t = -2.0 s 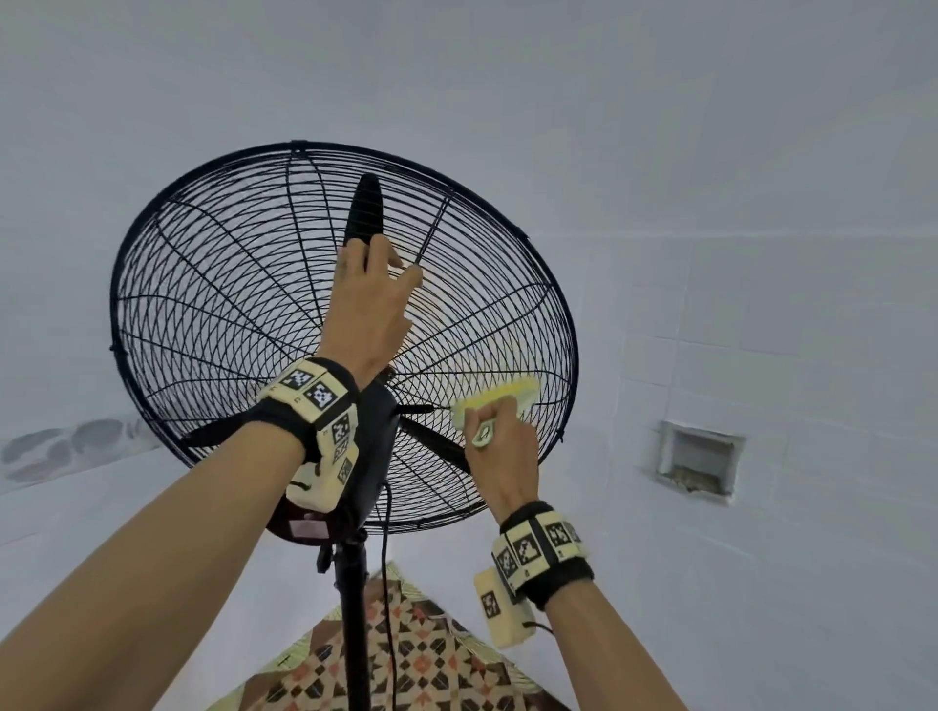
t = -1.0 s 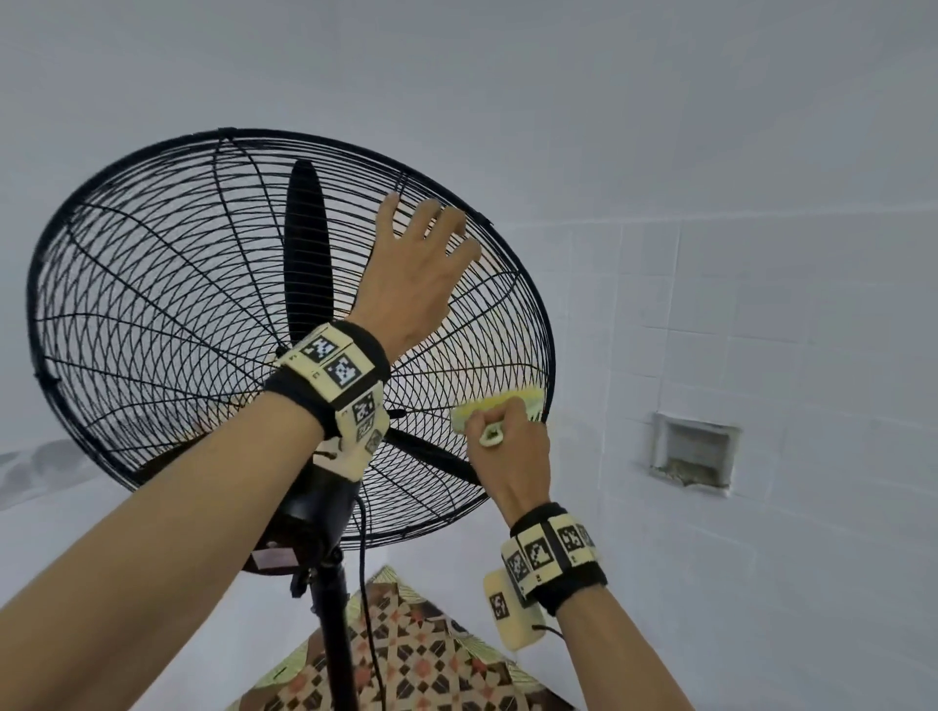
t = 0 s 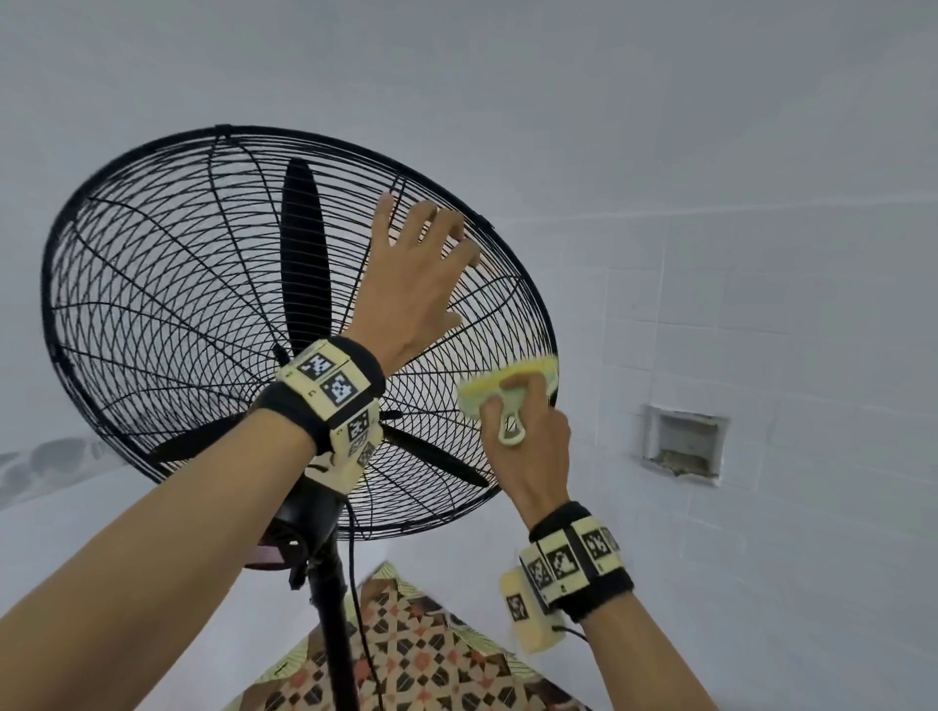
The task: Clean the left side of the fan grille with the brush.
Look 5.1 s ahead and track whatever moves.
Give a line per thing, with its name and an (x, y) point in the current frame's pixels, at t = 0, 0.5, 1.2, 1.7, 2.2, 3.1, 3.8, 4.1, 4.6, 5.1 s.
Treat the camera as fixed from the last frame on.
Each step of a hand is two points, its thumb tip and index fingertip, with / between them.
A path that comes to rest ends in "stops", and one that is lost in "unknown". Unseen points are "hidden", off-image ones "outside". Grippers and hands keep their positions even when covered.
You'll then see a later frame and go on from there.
green hand brush with yellow bristles: (507, 388) (520, 367) (522, 335) (536, 299) (541, 308) (524, 270) (536, 274) (537, 273) (509, 317) (513, 285)
left hand: (457, 323)/(461, 260) (451, 320)/(454, 260) (450, 328)/(456, 264) (449, 323)/(453, 257) (447, 317)/(449, 254) (449, 311)/(453, 249) (449, 308)/(449, 242) (450, 309)/(453, 245) (446, 306)/(447, 229) (364, 309)/(350, 192)
right hand: (496, 396)/(502, 391) (521, 380)/(535, 348) (533, 348)/(575, 293) (550, 306)/(584, 262) (559, 309)/(587, 276) (544, 271)/(563, 242) (566, 272)/(580, 262) (565, 272)/(577, 259) (552, 292)/(549, 277) (534, 289)/(562, 268)

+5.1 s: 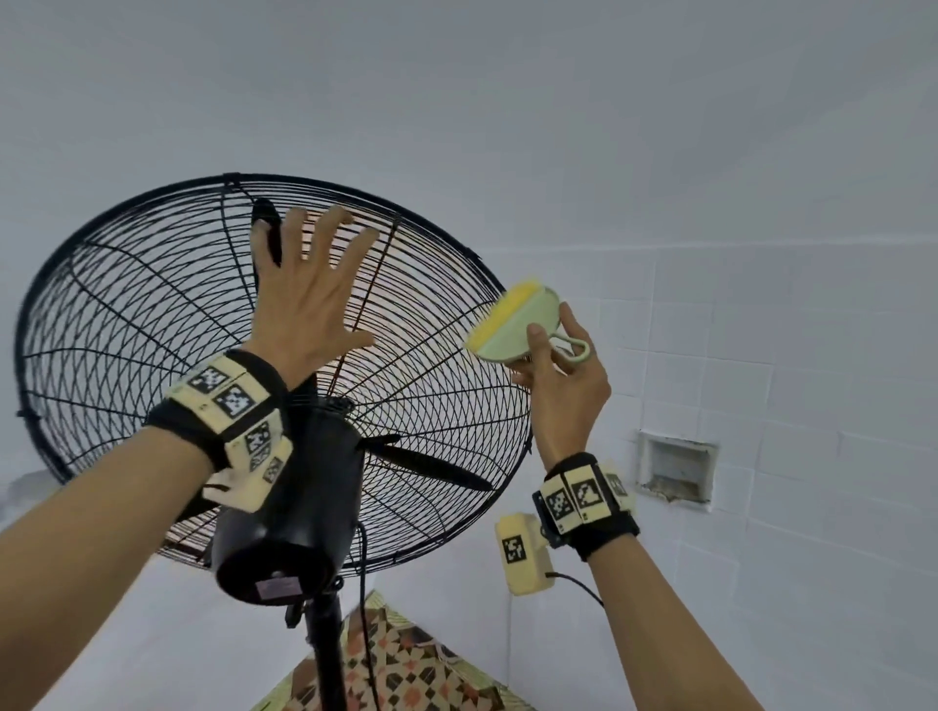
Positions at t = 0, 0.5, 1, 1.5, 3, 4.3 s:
green hand brush with yellow bristles: (517, 324) (474, 355) (490, 356) (442, 385) (404, 429) (429, 392)
left hand: (370, 345)/(360, 234) (349, 352)/(345, 220) (334, 352)/(351, 224) (336, 349)/(351, 223) stops
right hand: (538, 329)/(564, 308) (485, 385)/(526, 351) (495, 388)/(543, 352) (452, 412)/(493, 373) (412, 456)/(455, 413) (434, 426)/(438, 427)

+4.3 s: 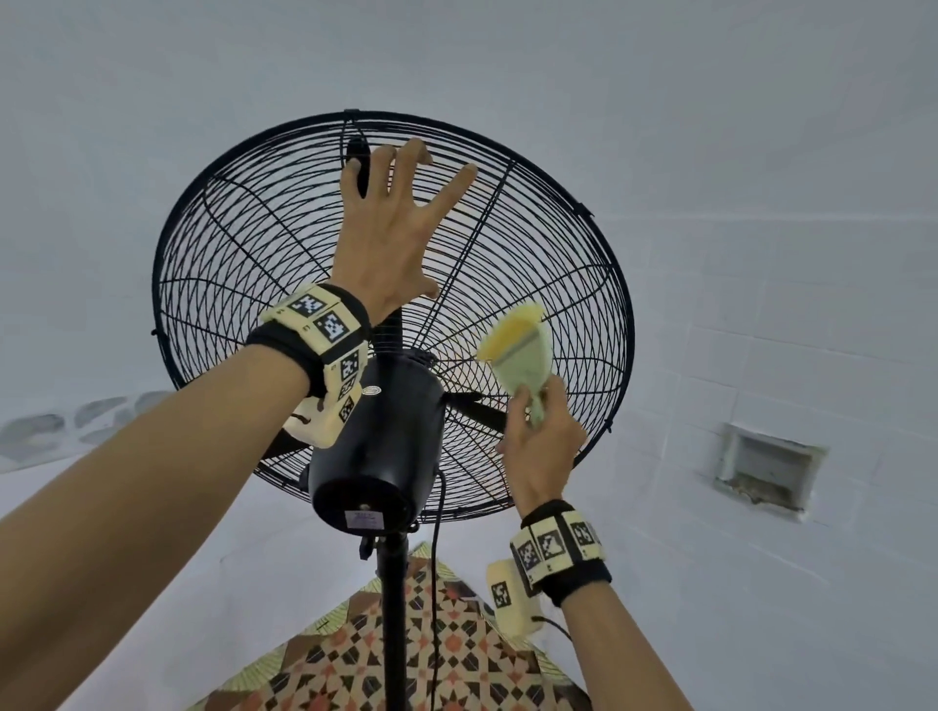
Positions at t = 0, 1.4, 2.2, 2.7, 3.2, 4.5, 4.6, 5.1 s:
green hand brush with yellow bristles: (519, 352) (467, 357) (478, 365) (482, 352) (455, 306) (493, 291) (519, 315) (500, 283)
left hand: (433, 292)/(456, 167) (421, 284)/(444, 159) (412, 271)/(441, 165) (412, 267)/(445, 165) (418, 269)/(448, 166) (440, 260)/(451, 171) stops
right hand: (521, 387)/(524, 389) (478, 378)/(484, 386) (483, 381)/(496, 390) (486, 365)/(498, 382) (467, 333)/(478, 357) (504, 309)/(513, 343) (527, 329)/(533, 364) (487, 320)/(493, 296)

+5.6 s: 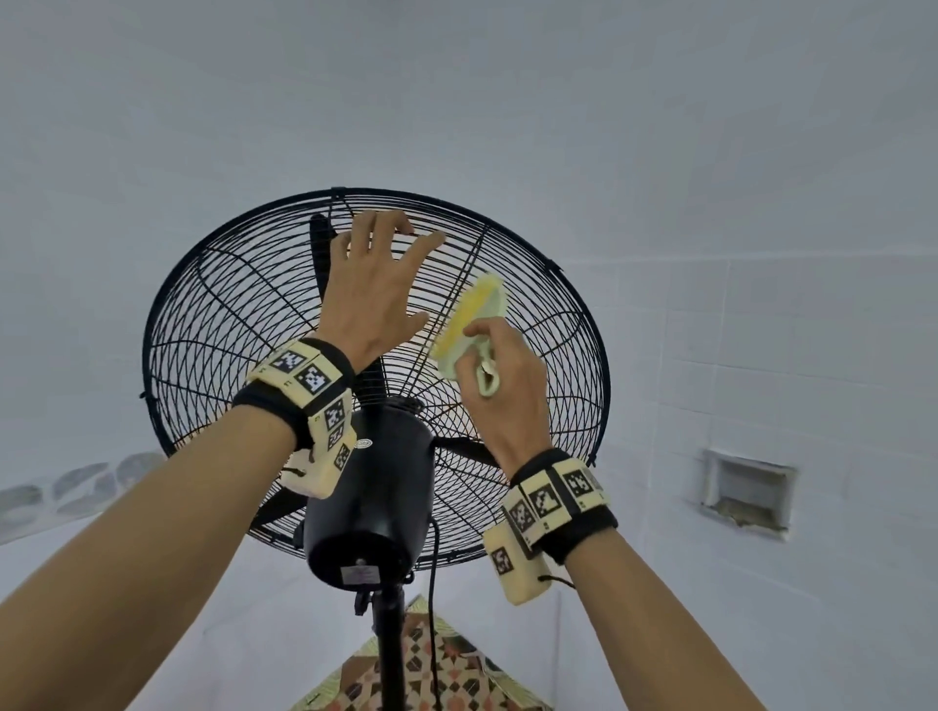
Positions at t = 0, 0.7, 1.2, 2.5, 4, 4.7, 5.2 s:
green hand brush with yellow bristles: (471, 325) (472, 321) (512, 311) (528, 272) (538, 254) (526, 205) (511, 236)
left hand: (421, 316)/(423, 237) (434, 308)/(426, 236) (437, 301)/(427, 237) stops
right hand: (470, 347)/(469, 336) (475, 333)/(467, 310) (514, 313)/(515, 278) (549, 256)/(557, 234) (546, 227)/(548, 208) (550, 186)/(553, 166) (539, 203)/(536, 199)

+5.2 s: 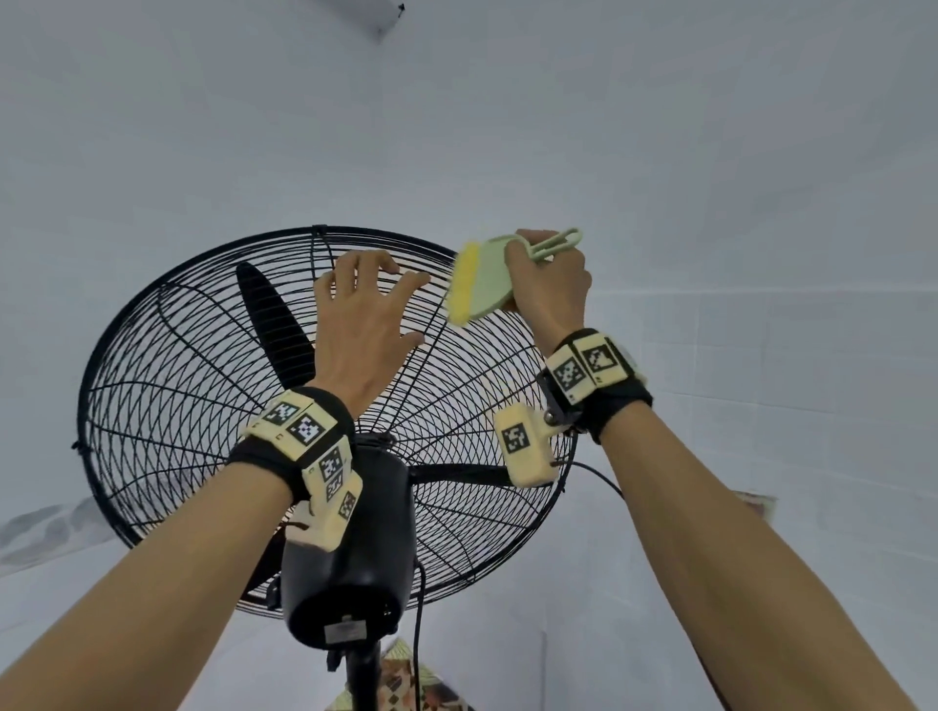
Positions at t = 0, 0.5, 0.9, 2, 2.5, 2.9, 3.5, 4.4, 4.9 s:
green hand brush with yellow bristles: (490, 276) (493, 275) (510, 282) (459, 342) (447, 345) (450, 346) (412, 419) (391, 423) (390, 412)
left hand: (417, 337)/(409, 278) (414, 336)/(407, 275) (405, 343)/(402, 271) (383, 349)/(399, 272) (386, 347)/(402, 272) (374, 347)/(395, 275) (363, 357)/(388, 285) (342, 384)/(334, 293) (345, 384)/(334, 293)
right hand: (516, 245)/(513, 241) (526, 252)/(526, 235) (531, 278)/(546, 250) (474, 361)/(504, 319) (468, 377)/(499, 333) (474, 383)/(504, 339) (438, 437)/(449, 390) (424, 453)/(426, 406) (421, 439)/(418, 397)

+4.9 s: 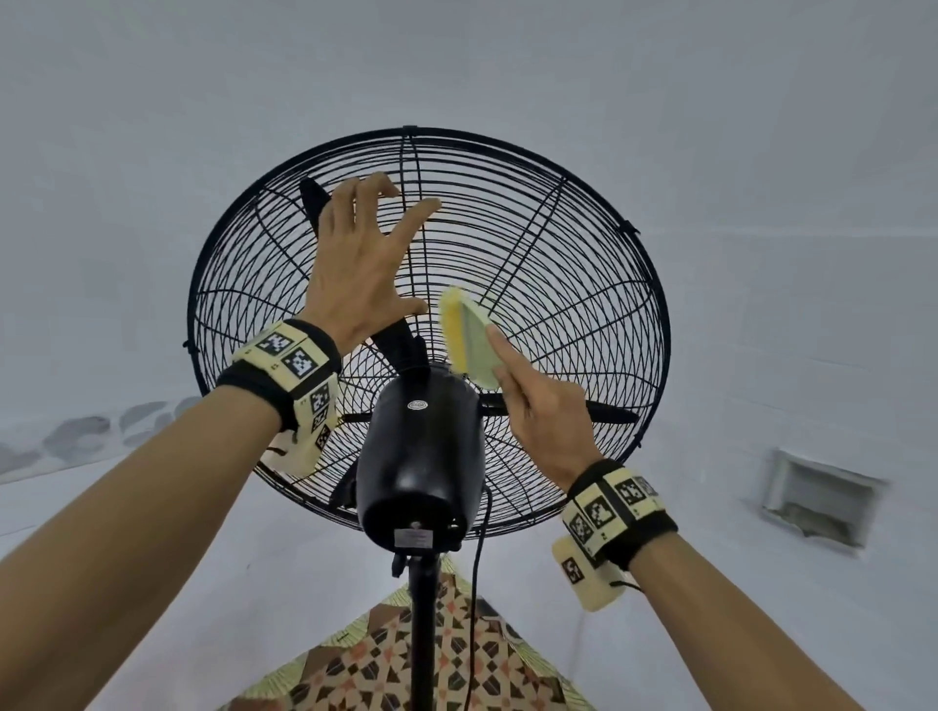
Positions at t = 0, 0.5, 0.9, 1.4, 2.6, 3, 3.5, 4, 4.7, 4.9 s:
green hand brush with yellow bristles: (471, 339) (461, 343) (512, 292) (553, 279) (506, 313) (483, 338) (466, 333) (431, 337) (448, 321) (478, 318)
black pedestal fan: (425, 364) (422, 363) (423, 362) (429, 362) (391, 367) (401, 363) (373, 371) stops
left hand: (423, 306)/(419, 203) (423, 307)/(412, 207) (421, 308)/(411, 205) (406, 284)/(406, 199) (389, 263)/(330, 131) (424, 265)/(401, 126) (405, 262)/(367, 121) (413, 262)/(375, 120) (421, 264)/(389, 121) (417, 262)/(384, 120)
right hand: (501, 371)/(502, 326) (498, 377)/(494, 326) (542, 336)/(555, 287) (571, 330)/(610, 287) (510, 346)/(508, 355) (487, 361)/(497, 365) (463, 358)/(460, 374) (442, 353)/(435, 367) (451, 342)/(448, 353) (485, 336)/(484, 352)

